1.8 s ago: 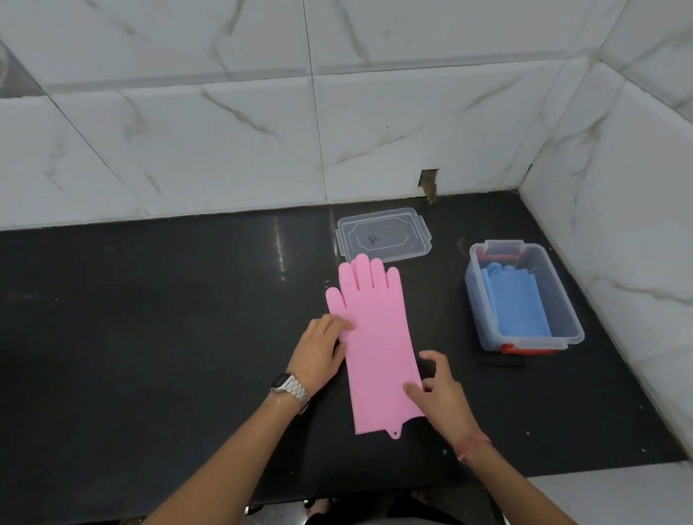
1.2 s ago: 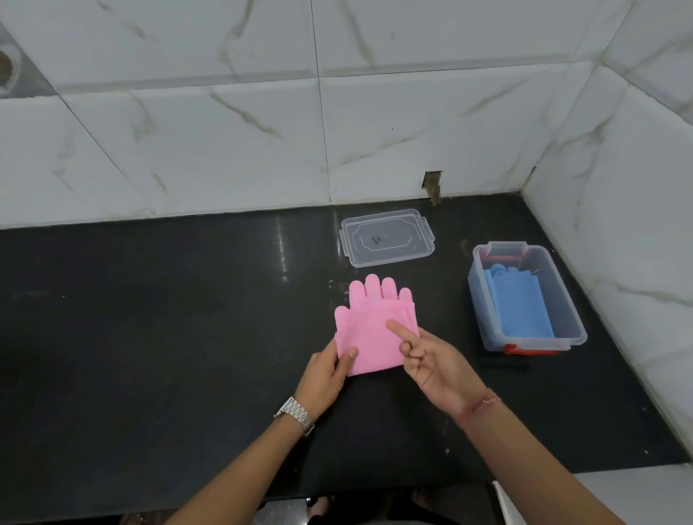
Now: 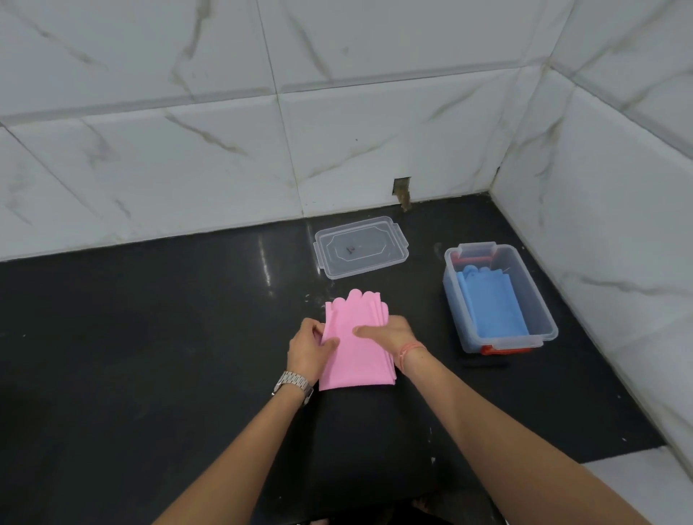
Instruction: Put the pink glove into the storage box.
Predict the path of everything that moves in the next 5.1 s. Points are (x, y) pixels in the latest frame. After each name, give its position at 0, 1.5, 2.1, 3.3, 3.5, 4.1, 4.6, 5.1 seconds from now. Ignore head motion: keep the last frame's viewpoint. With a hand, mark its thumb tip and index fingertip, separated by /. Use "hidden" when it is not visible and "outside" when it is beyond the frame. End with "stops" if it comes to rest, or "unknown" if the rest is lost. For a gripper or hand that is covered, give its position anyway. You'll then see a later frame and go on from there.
pink rubber glove: (356, 341) (507, 291) (491, 295) stops
left hand: (334, 339)/(323, 334) (481, 297)/(463, 290) (482, 296)/(486, 282) (477, 308)/(480, 272) (473, 308)/(477, 278) (482, 307)/(481, 272) (481, 318)/(474, 283) (483, 311)/(470, 293)
right hand: (353, 332)/(365, 328) (504, 268)/(515, 252) (486, 269)/(491, 254) (489, 285)/(490, 266) (485, 290)/(488, 265) (490, 290)/(489, 262) (507, 310)/(497, 279) (495, 307)/(489, 274)

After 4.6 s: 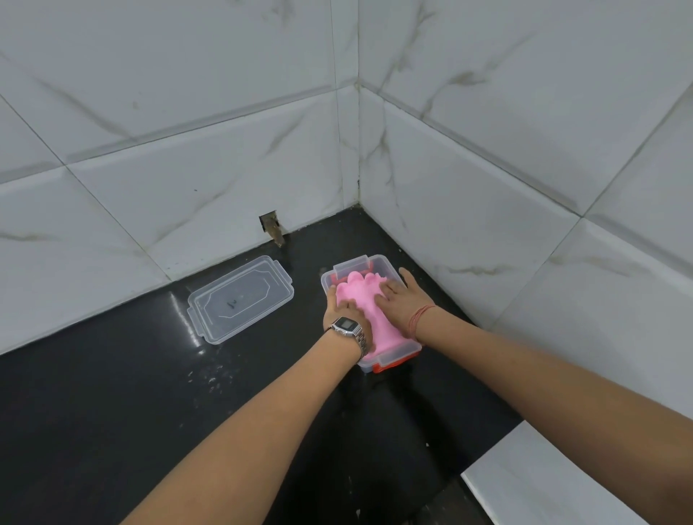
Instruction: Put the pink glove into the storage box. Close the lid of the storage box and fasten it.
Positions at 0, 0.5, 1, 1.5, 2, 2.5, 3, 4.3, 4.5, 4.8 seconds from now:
pink rubber glove: (371, 313) (371, 315) (368, 316) (369, 315) (365, 313) (372, 316) (372, 316) (363, 327) (349, 345) (342, 346)
clear plastic lid: (239, 299) (239, 299) (239, 299) (245, 306) (267, 294) (333, 280) (378, 302) (361, 324) (350, 339) (346, 347)
clear storage box with red latches: (371, 314) (371, 314) (371, 314) (371, 314) (371, 314) (371, 314) (371, 314) (361, 329) (350, 344) (343, 345)
left hand: (372, 338)/(360, 303) (372, 330)/(358, 314) (276, 320)/(275, 319) (259, 334)/(267, 324) (250, 305)/(246, 287) (287, 282)/(284, 272) (351, 308)/(338, 295) (366, 351)/(353, 354) (386, 381)/(376, 418) (385, 336)/(373, 319)
right hand: (393, 321)/(378, 292) (383, 321)/(371, 289) (386, 317)/(370, 288) (388, 321)/(370, 293) (383, 326)/(370, 298) (388, 273)/(382, 250) (418, 291)/(415, 273) (399, 299)/(376, 288) (374, 300)/(349, 298) (366, 293)/(356, 278)

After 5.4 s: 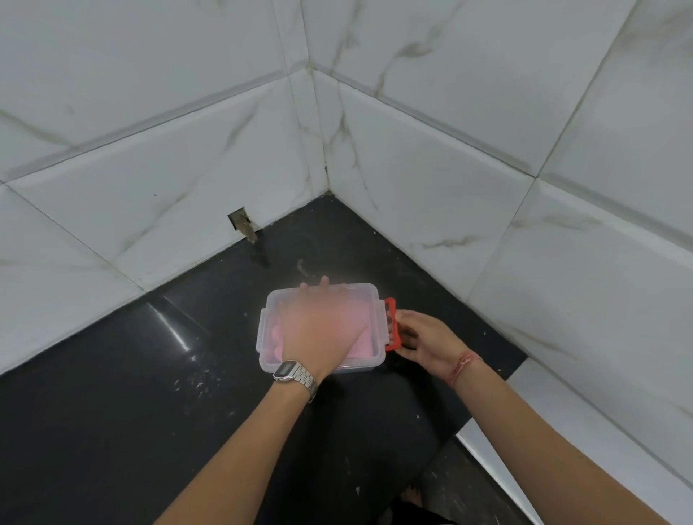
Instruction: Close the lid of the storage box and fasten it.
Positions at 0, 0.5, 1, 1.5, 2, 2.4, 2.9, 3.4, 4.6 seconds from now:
pink rubber glove: (323, 330) (323, 330) (323, 330) (323, 330) (336, 350) (323, 362) (321, 353) (323, 310) (319, 294)
clear plastic lid: (323, 327) (321, 327) (321, 328) (321, 327) (331, 344) (327, 356) (323, 347) (324, 308) (320, 296)
clear storage box with red latches: (325, 330) (325, 330) (325, 330) (325, 330) (330, 349) (325, 360) (320, 351) (322, 314) (320, 298)
left hand: (360, 321)/(342, 283) (360, 320)/(341, 282) (359, 318)/(342, 281) (360, 318)/(341, 283) (331, 319)/(323, 287) (279, 341)/(292, 301) (279, 341)/(291, 324) (301, 326)/(284, 315) (365, 338)/(359, 306)
right hand: (393, 315)/(383, 317) (371, 321)/(389, 322) (366, 313)/(395, 327) (369, 310)/(391, 323) (358, 285)/(371, 284) (374, 367)/(394, 347) (360, 365)/(361, 361) (362, 291)/(354, 286) (369, 318)/(365, 330)

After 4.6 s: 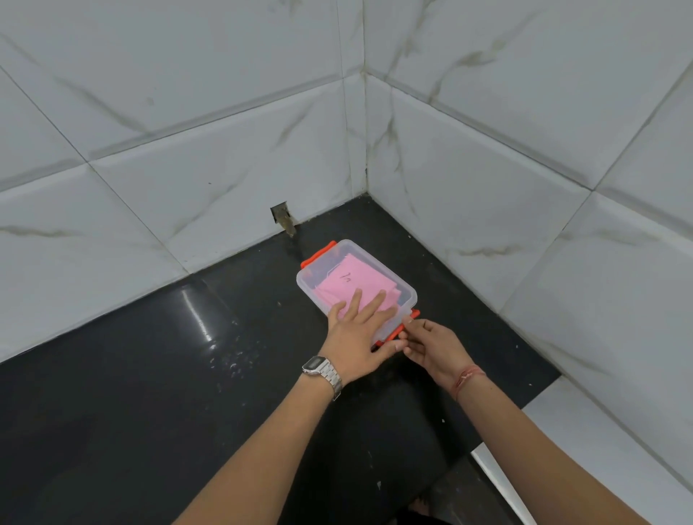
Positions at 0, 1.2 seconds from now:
left hand: (398, 337)/(393, 306) (392, 325)/(393, 300)

